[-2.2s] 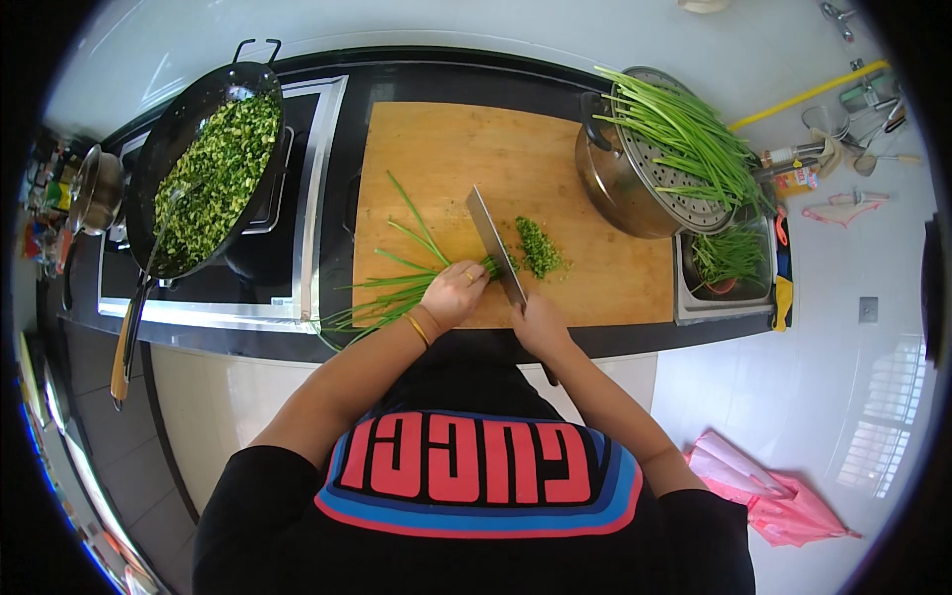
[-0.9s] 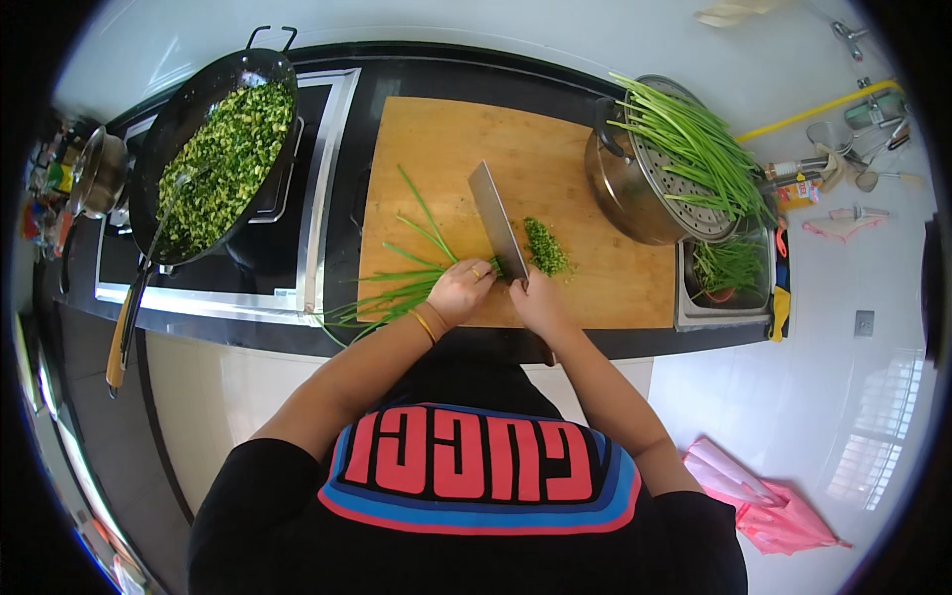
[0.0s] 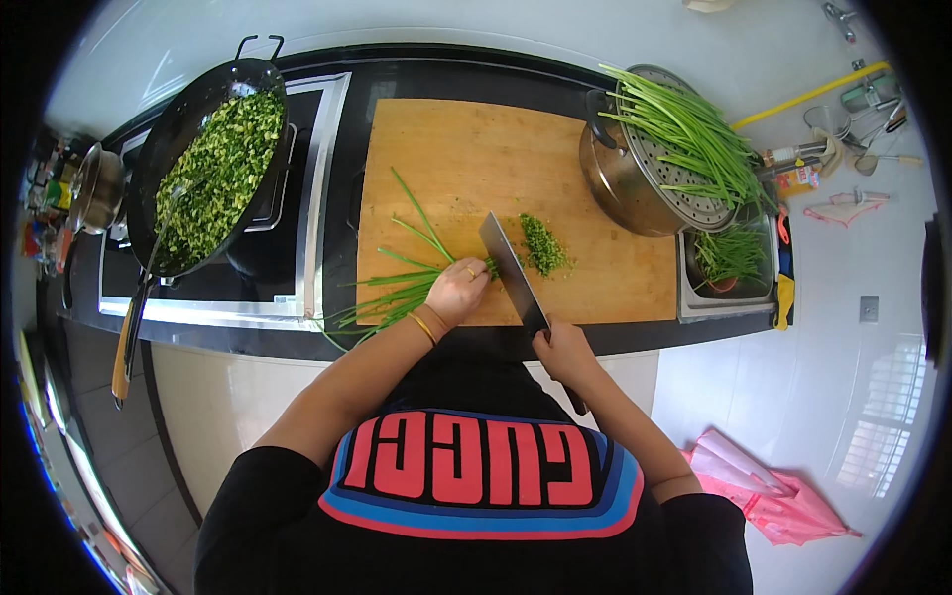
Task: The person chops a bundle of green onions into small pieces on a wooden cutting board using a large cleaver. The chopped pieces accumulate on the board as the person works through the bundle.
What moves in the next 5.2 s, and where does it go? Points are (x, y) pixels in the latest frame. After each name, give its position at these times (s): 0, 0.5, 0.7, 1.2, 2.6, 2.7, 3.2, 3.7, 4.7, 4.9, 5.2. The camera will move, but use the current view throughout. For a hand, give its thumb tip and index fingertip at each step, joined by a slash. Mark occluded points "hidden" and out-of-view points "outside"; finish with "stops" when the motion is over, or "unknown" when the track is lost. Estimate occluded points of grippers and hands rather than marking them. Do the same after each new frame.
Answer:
large steel cleaver: (515, 275) (489, 239) (501, 246) (538, 244) (507, 234) (505, 218) (529, 262) (519, 257) (527, 267) (525, 267) (505, 235)
left hand: (486, 279)/(486, 277) (483, 279)/(482, 277) (475, 284)/(483, 274) (494, 270)/(501, 261) (493, 277)/(498, 266) stops
right hand: (537, 334)/(545, 336) (506, 299)/(514, 299) (522, 300)/(526, 301) (559, 299)/(563, 301) (528, 287)/(536, 288) (524, 274)/(530, 277) (557, 315)/(563, 317) (547, 312)/(554, 315) (558, 321)/(567, 322) (555, 322)/(562, 324) (527, 291)/(533, 290)

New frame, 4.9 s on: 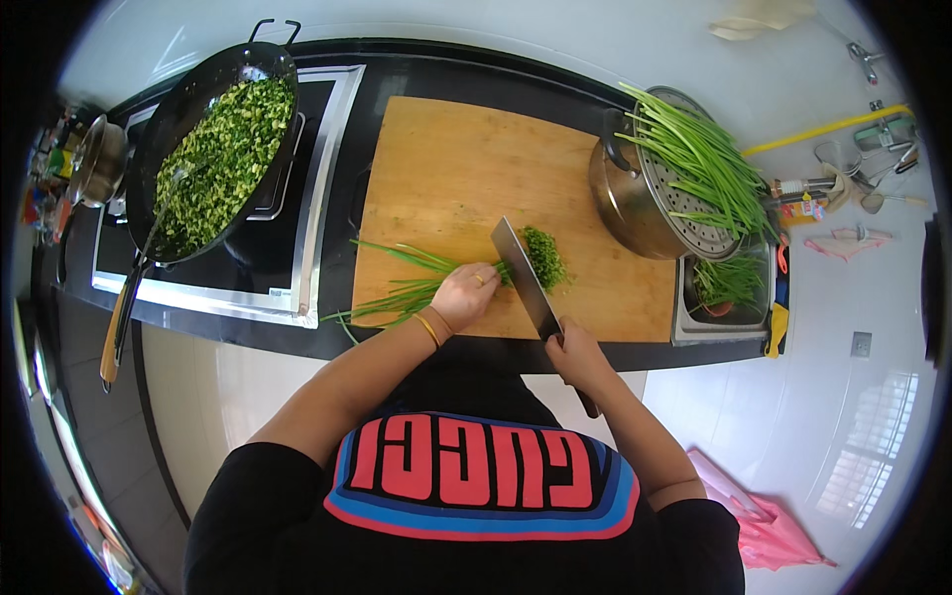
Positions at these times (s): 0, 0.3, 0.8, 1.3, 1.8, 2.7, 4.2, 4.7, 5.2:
large steel cleaver: (525, 280) (508, 245) (524, 273) (514, 272) (530, 217) (519, 274) (513, 254) (511, 267) (512, 253)
right hand: (550, 337)/(557, 339) (525, 303)/(531, 302) (550, 331)/(557, 331) (532, 328)/(539, 329) (536, 277)/(540, 281) (549, 328)/(553, 329) (538, 310)/(545, 313) (536, 322)/(543, 324) (539, 311)/(544, 313)

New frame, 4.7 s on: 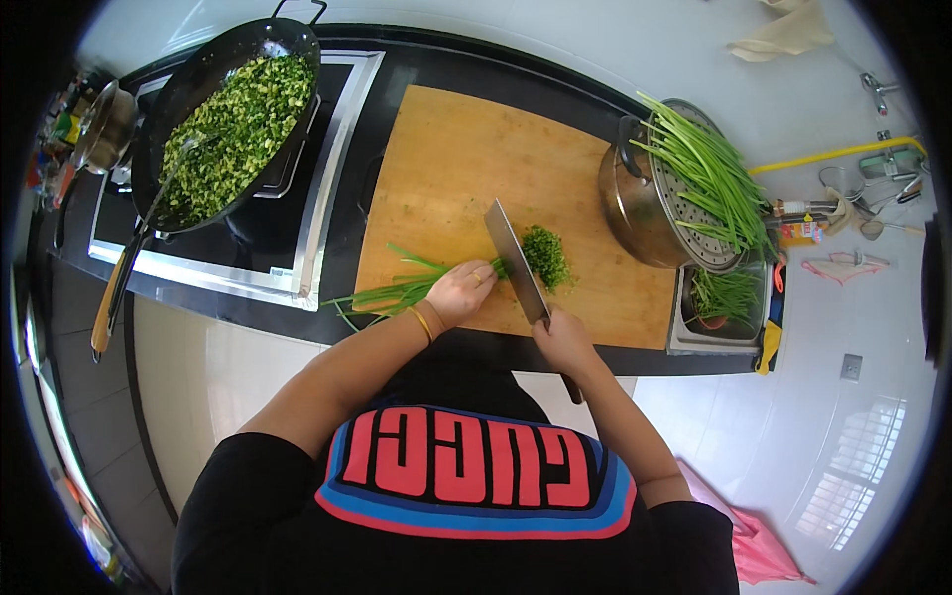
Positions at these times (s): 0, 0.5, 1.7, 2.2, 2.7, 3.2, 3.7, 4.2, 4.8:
large steel cleaver: (516, 263) (518, 249) (518, 267) (514, 233) (502, 246) (502, 237) (511, 267) (508, 238) (494, 230)
right hand: (537, 319)/(544, 322) (541, 309)/(546, 311) (540, 326)/(546, 328) (530, 293)/(532, 297) (518, 307)/(527, 310) (514, 294)/(522, 298) (533, 325)/(538, 327) (526, 299)/(532, 303) (511, 290)/(517, 293)

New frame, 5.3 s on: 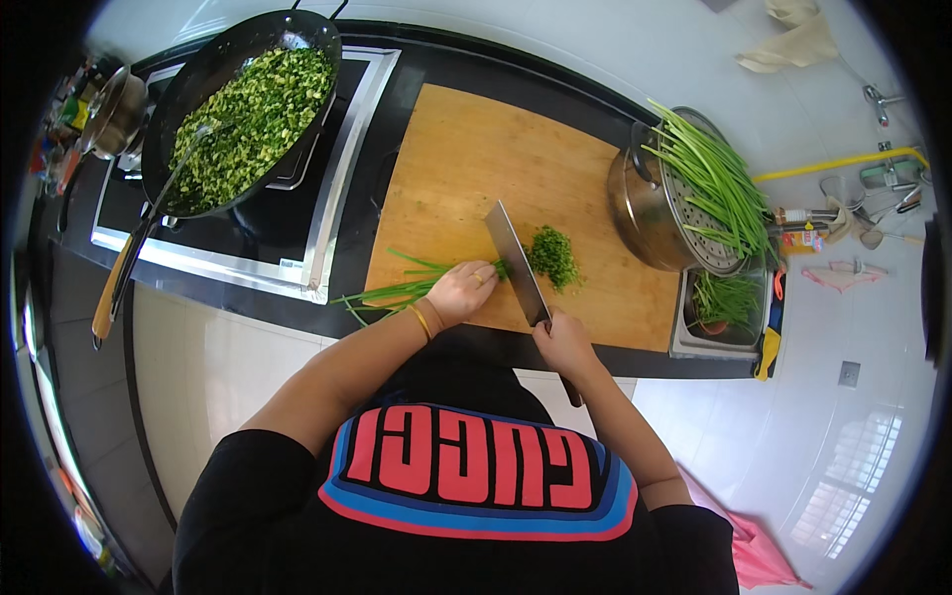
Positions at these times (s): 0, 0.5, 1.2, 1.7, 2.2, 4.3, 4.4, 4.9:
large steel cleaver: (516, 265) (517, 248) (506, 240) (547, 247) (543, 249) (515, 251) (513, 243) (520, 261)
bundle of green onions: (428, 284) (430, 283) (429, 282) (442, 270) (441, 271) (437, 282) stops
left hand: (488, 289)/(495, 277) (489, 287)/(494, 276) (487, 286)/(492, 277) (499, 273)/(505, 266) (490, 273)/(498, 264) (496, 284)/(502, 272) stops
right hand: (539, 322)/(544, 325) (537, 308)/(541, 311) (519, 299)/(526, 309) (552, 301)/(558, 308) (548, 302)/(558, 307) (537, 307)/(543, 309) (534, 301)/(541, 303) (546, 316)/(552, 318)

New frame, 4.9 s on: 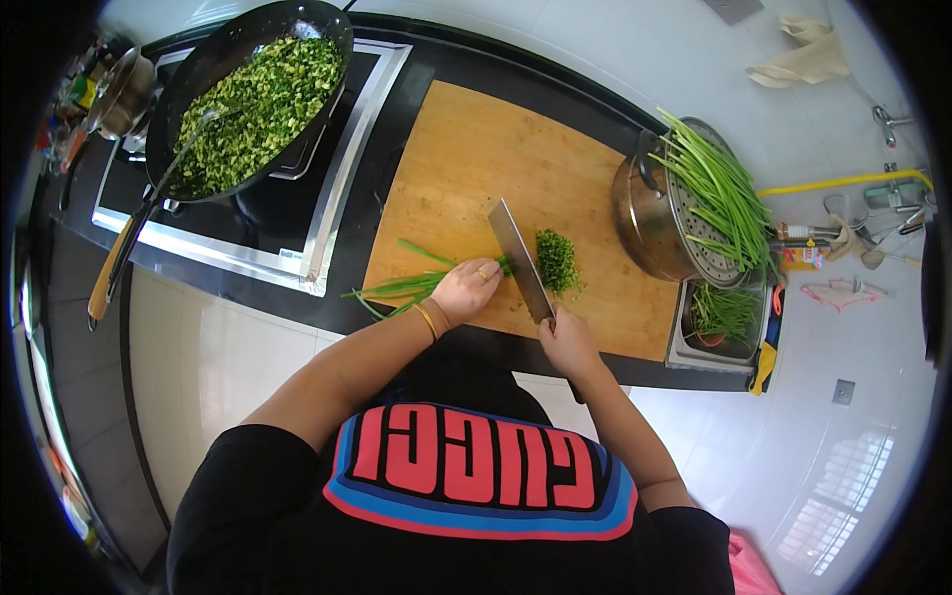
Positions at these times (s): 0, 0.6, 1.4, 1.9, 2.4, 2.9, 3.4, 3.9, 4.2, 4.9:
large steel cleaver: (521, 263) (518, 259) (504, 235) (516, 263) (516, 269) (514, 255) (497, 233) (536, 246) (531, 244) (526, 257)
bundle of green onions: (436, 281) (434, 280) (435, 282) (431, 281) (429, 285) (428, 281) (427, 284) (445, 263) stops
right hand: (544, 320)/(550, 322) (540, 314)/(548, 319) (523, 294)/(529, 296) (540, 322)/(546, 325) (539, 325)/(546, 328) (538, 316)/(545, 319) (516, 294)/(522, 296) (546, 302)/(550, 303) (544, 300)/(546, 300) (543, 313)/(550, 312)

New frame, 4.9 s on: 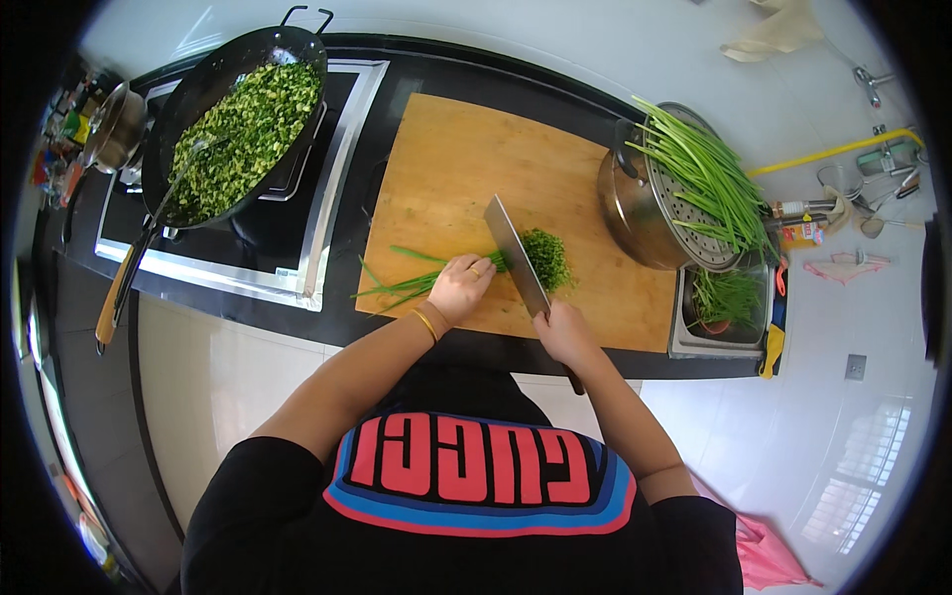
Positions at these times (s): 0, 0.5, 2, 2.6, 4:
large steel cleaver: (516, 257) (513, 254) (511, 261) (493, 233) (505, 229)
right hand: (537, 312)/(544, 310) (536, 309)/(542, 305) (533, 317)/(540, 320) (506, 295)/(515, 291) (523, 287)/(528, 288)

